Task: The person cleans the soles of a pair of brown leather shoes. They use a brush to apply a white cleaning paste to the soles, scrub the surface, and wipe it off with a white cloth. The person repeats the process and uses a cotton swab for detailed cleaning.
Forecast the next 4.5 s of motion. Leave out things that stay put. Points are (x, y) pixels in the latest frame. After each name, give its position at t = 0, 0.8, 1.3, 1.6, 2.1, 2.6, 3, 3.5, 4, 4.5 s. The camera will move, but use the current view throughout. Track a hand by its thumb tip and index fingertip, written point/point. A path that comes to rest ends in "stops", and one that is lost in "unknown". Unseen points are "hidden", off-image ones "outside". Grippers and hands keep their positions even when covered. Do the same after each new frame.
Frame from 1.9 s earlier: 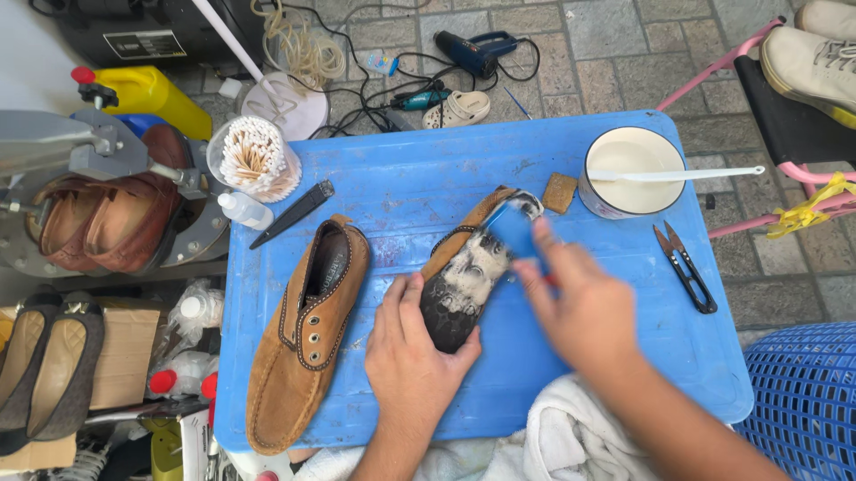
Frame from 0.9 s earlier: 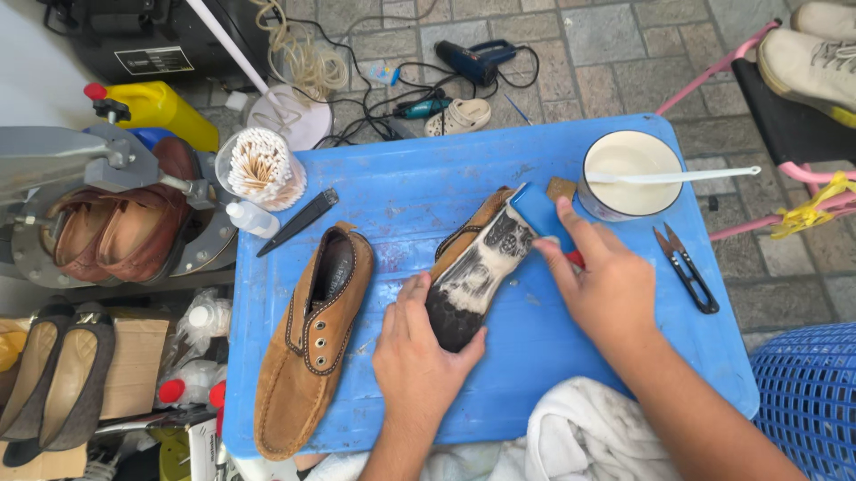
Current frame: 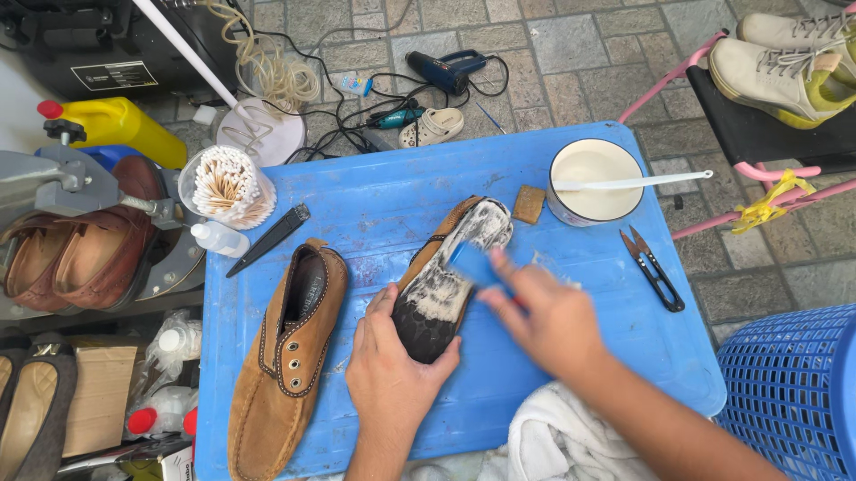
blue and red scrub brush: (481, 270) (481, 265) (533, 211) (527, 217) (470, 274) (527, 230) (514, 217) (455, 273) (447, 308) (519, 233)
right hand: (488, 295)/(499, 250) (481, 295)/(488, 248) (515, 241)/(535, 199) (499, 254)/(518, 210) (480, 291)/(494, 246) (529, 257)/(540, 224) (516, 240)/(527, 211) (470, 305)/(480, 256) (461, 337)/(468, 286) (501, 261)/(520, 220)

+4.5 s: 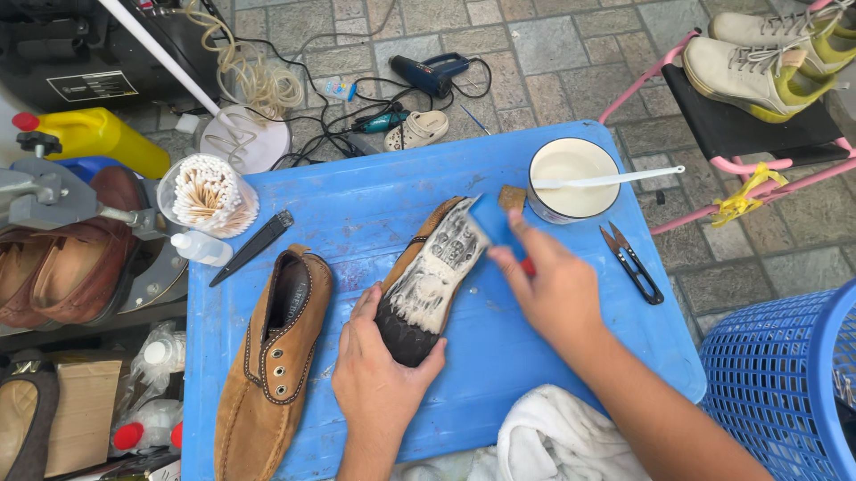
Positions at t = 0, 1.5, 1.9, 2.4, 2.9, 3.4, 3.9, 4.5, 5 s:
brown suede shoe with black sole: (432, 278) (417, 311) (422, 329) (395, 349) (437, 308) (427, 317) (426, 329) (424, 310) (401, 339)
blue and red scrub brush: (502, 231) (572, 268) stops
stained white cloth: (555, 438) (555, 453) (533, 392) (554, 361) (531, 386) (529, 392) (551, 391) (544, 397) (546, 405)
left hand: (441, 341)/(373, 291) (414, 391)/(348, 323) (422, 398)/(365, 336) (415, 396)/(366, 329) (410, 396)/(347, 316) (418, 404)/(341, 307) (417, 398)/(346, 310) (406, 390)/(355, 314) (407, 394)/(359, 323)
right hand: (490, 259)/(508, 218) (531, 434)/(544, 375) (495, 324)/(509, 255) (459, 321)/(446, 271) (421, 413)/(382, 363) (440, 416)/(407, 386) (485, 412)/(454, 380) (428, 403)/(412, 349) (432, 353)/(418, 316)

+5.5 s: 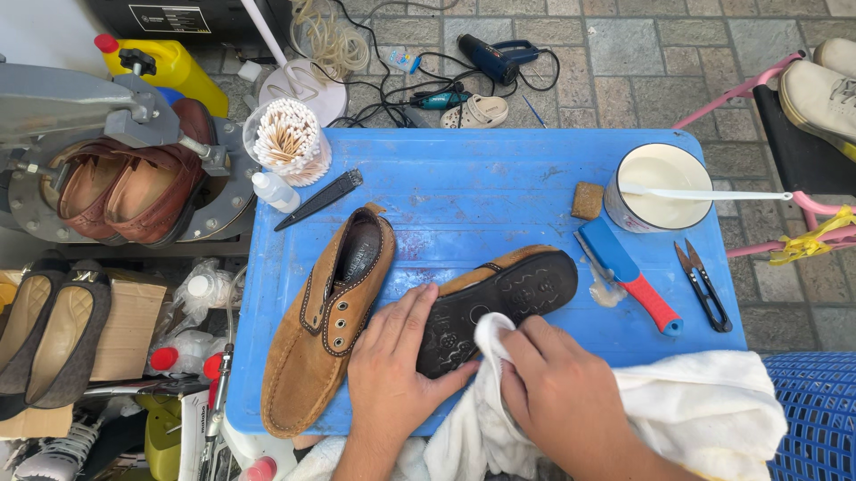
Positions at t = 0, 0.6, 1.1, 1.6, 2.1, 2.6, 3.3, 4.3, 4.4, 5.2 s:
brown suede shoe with black sole: (490, 302) (488, 307) (467, 303) (501, 298) (488, 286) (493, 279) (488, 255) (494, 274) stops
blue and red scrub brush: (627, 275) (627, 275) (627, 275) (627, 275) (627, 275) (627, 271) (647, 258) (695, 236) (684, 250) (627, 296)
stained white cloth: (635, 401) (625, 388) (626, 369) (653, 379) (622, 406) (622, 406) (630, 395) (695, 397) (715, 400) (684, 403)
left hand: (472, 366)/(429, 284) (436, 352)/(425, 286) (430, 334)/(425, 282) (482, 356)/(428, 272) (475, 342)/(416, 267) (473, 336)/(420, 262) (469, 299)/(444, 254) (706, 250)/(720, 221) (714, 269)/(725, 232) (656, 256)/(644, 260)
right hand: (505, 370)/(499, 330) (501, 389)/(486, 348) (497, 339)/(502, 275) (554, 435)/(522, 401) (669, 320)/(680, 301) (660, 285)/(660, 263) (639, 359)/(638, 329) (654, 388)/(750, 373) (672, 373)/(799, 355) (641, 341)/(647, 325)

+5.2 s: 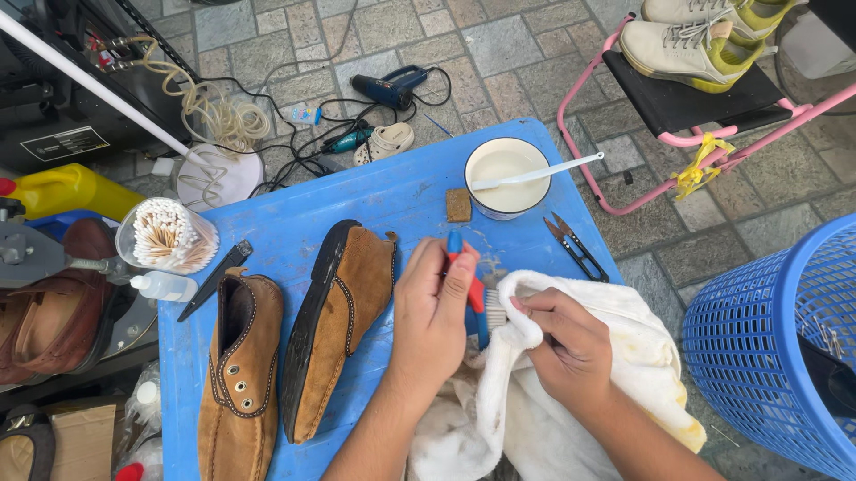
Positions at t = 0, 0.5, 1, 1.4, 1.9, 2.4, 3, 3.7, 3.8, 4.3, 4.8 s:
brown suede shoe with black sole: (334, 318) (334, 318) (334, 318) (334, 318) (334, 318) (334, 318) (334, 318) (334, 318) (334, 318) (335, 323) (341, 257)
blue and red scrub brush: (473, 294) (448, 280) (333, 308) (329, 313) (310, 314) (335, 298) (450, 296) (502, 299) (524, 281) (548, 259) (545, 276)
stained white cloth: (535, 381) (532, 395) (528, 384) (531, 382) (525, 395) (530, 395) (522, 396) stops
black thread snips: (575, 249) (575, 249) (575, 249) (575, 249) (575, 249) (575, 249) (573, 223) (557, 214) stops
left hand: (467, 255)/(473, 259) (416, 244)/(431, 246) (270, 302)/(293, 279) (270, 307)/(292, 285) (244, 312)/(269, 292) (282, 304)/(298, 283) (427, 322)/(420, 302) (478, 353)/(472, 328) (463, 364)/(454, 330) (373, 247)/(362, 207) (208, 199)/(206, 196)
right hand: (519, 326)/(516, 311) (498, 335)/(505, 304) (494, 300)/(496, 244) (481, 310)/(458, 253) (511, 341)/(481, 317) (498, 331)/(476, 317) (574, 248)/(589, 232) (501, 325)/(479, 316) (521, 309)/(502, 309) (565, 280)/(558, 247) (441, 331)/(440, 267)

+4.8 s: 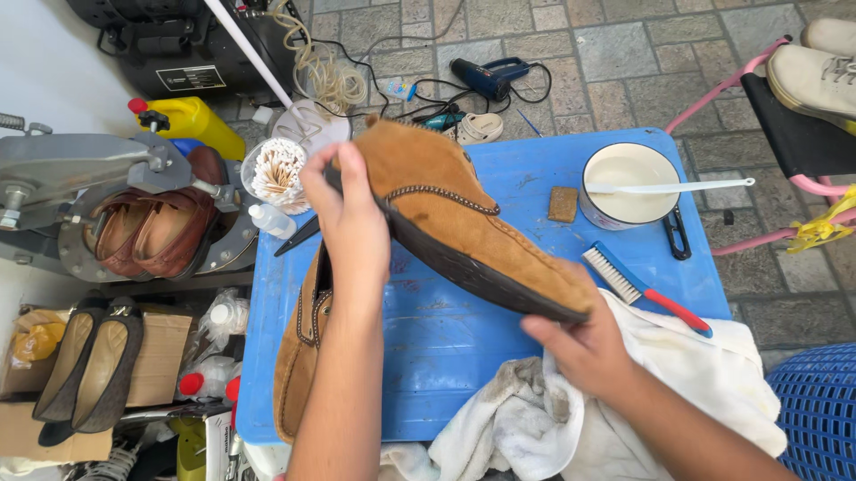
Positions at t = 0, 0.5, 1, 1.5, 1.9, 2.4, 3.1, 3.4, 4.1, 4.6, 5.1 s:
brown suede shoe with black sole: (457, 227) (482, 286) (467, 296) (465, 284) (480, 287) (465, 280) (459, 282) (460, 280) (438, 310) (440, 305) (441, 303)
left hand: (351, 147)/(341, 145) (343, 313)/(343, 300) (431, 377)/(398, 311) (425, 369)/(391, 312) (451, 363)/(417, 293) (437, 355)/(414, 287) (441, 355)/(422, 281) (444, 355)/(425, 280) (286, 165)/(275, 161) (297, 167)/(289, 163) (265, 146)/(255, 151)
right hand: (532, 323)/(542, 260) (588, 256)/(544, 250) (569, 250)/(523, 252) (552, 275)/(532, 249) (531, 307)/(533, 255) (510, 289)/(511, 263) (498, 295)/(490, 280) (502, 290)/(495, 276) (497, 309)/(491, 287) (516, 285)/(509, 266) (518, 280)/(513, 253)

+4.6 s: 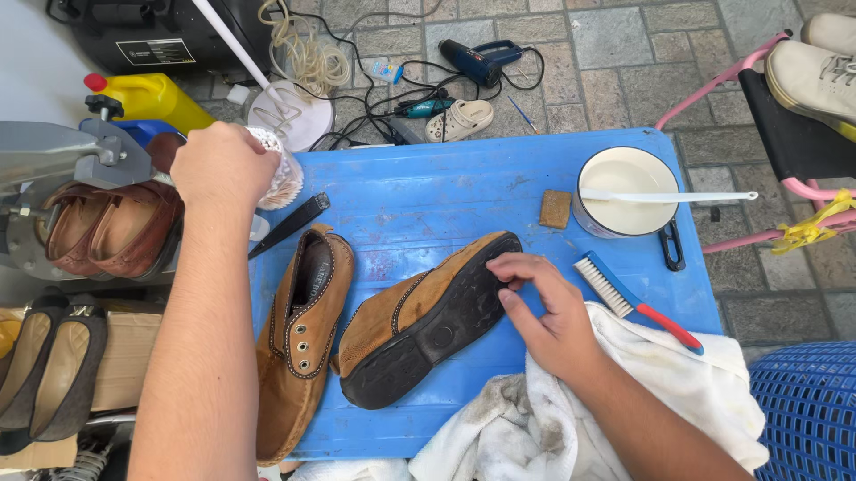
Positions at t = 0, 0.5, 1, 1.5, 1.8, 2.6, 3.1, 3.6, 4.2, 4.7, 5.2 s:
brown suede shoe with black sole: (425, 321) (425, 318) (442, 283) (457, 289) stops
cotton swab: hidden hidden (498, 311) (663, 195) (638, 189) (554, 248) (494, 290) (482, 296) (480, 297) (482, 296) (504, 301)
left hand: (269, 162)/(261, 157) (230, 141)/(219, 146) (490, 318)/(480, 310) (463, 361)/(439, 275) (448, 363)/(438, 265) stops
right hand: (507, 295)/(500, 274) (509, 289)/(504, 260) (494, 324)/(494, 285) (642, 196)/(659, 197) (656, 185)/(657, 188) (584, 264)/(598, 260) (513, 298)/(506, 285) (501, 299)/(500, 289) (495, 302)/(492, 288) (497, 302)/(496, 289) (522, 297)/(512, 300)

